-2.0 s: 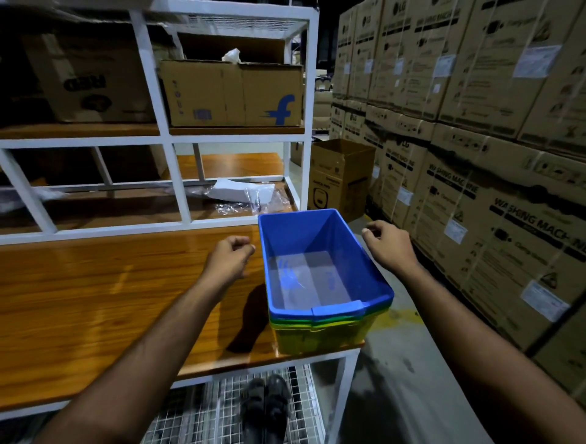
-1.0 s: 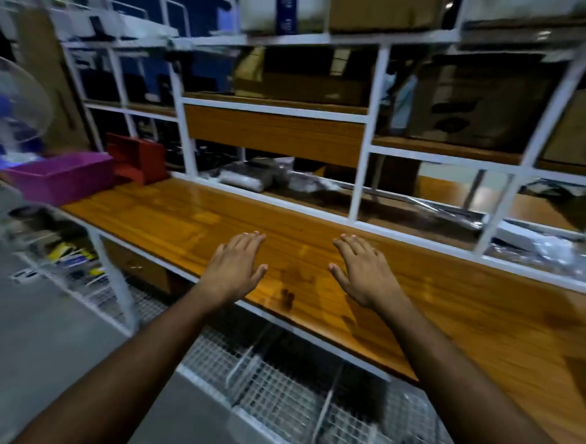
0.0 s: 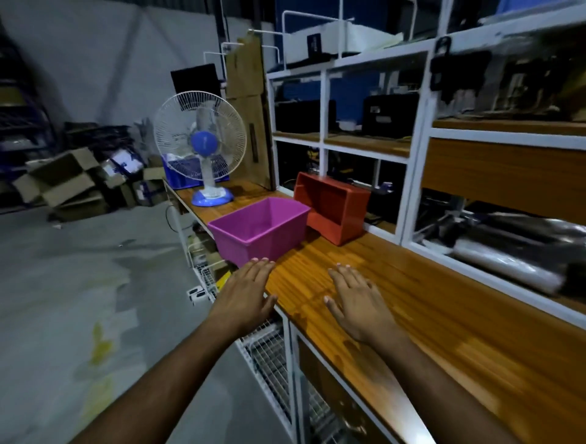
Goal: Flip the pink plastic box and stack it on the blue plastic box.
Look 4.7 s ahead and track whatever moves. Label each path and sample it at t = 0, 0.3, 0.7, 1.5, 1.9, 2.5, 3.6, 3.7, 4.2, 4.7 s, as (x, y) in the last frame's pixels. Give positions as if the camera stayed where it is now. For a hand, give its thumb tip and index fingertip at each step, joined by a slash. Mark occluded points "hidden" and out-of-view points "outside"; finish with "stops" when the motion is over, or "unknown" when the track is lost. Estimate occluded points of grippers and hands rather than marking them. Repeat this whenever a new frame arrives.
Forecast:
pink plastic box: (261, 229) (261, 229) (255, 232) (283, 267) (284, 275) (296, 257) outside outside hidden hidden
left hand: (278, 292)/(272, 258) (251, 239)/(246, 218) (227, 213)/(228, 208) (277, 225)/(286, 215) (289, 227)/(294, 228) (274, 230)/(276, 231) outside outside unknown
right hand: (325, 294)/(332, 267) (286, 246)/(293, 228) (273, 224)/(284, 224) (311, 234)/(308, 232) (308, 239)/(307, 232) (322, 252)/(338, 248) outside unknown

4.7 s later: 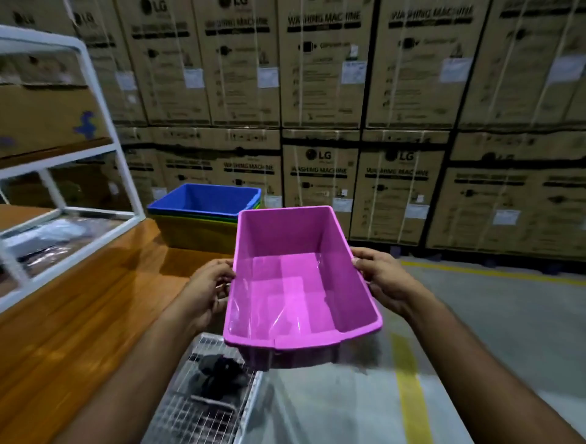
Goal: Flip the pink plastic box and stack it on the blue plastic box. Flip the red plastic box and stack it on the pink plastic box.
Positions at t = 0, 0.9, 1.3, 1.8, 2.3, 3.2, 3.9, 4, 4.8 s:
pink plastic box: (295, 282) (228, 173) (215, 176) (214, 190) (216, 200) (215, 192) stops
left hand: (235, 276)/(244, 265) (193, 163)/(197, 156) (188, 168)/(187, 163) (198, 190)/(194, 184) (205, 206)/(201, 200) (172, 262)/(139, 261) unknown
right hand: (349, 266)/(335, 255) (255, 147)/(246, 146) (235, 150)/(226, 150) (230, 166)/(222, 166) (232, 179)/(226, 179) (196, 223)/(172, 218) outside unknown

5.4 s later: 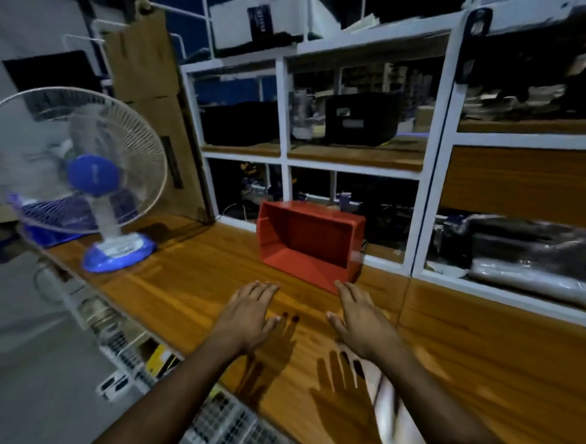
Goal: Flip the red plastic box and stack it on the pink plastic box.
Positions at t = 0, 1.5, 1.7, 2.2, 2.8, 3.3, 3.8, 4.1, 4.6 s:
red plastic box: (310, 244) (292, 267) (293, 281) (308, 292) outside hidden hidden hidden hidden
left hand: (279, 312)/(278, 278) (246, 231)/(244, 232) (242, 251)/(245, 252) (246, 251)/(256, 247) (436, 365)/(463, 367) unknown
right hand: (328, 310)/(339, 278) (310, 256)/(303, 258) (310, 261)/(304, 267) (319, 282)/(317, 270) outside unknown

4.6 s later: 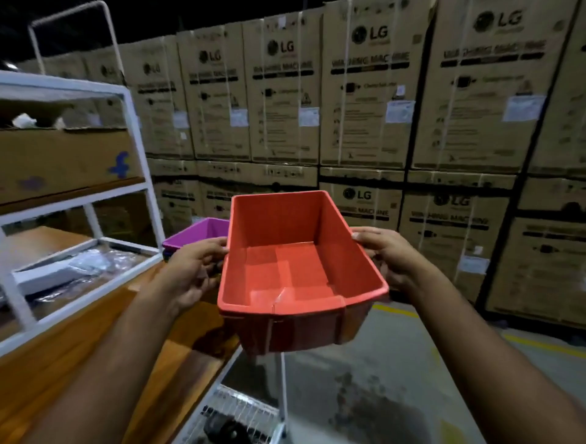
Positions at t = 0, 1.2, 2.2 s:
red plastic box: (293, 267) (239, 214) (243, 237)
left hand: (227, 250)/(239, 239) (208, 217)/(205, 211) (217, 249)/(214, 245)
right hand: (353, 241)/(343, 237) (254, 191)/(244, 193) (256, 218)/(250, 222)

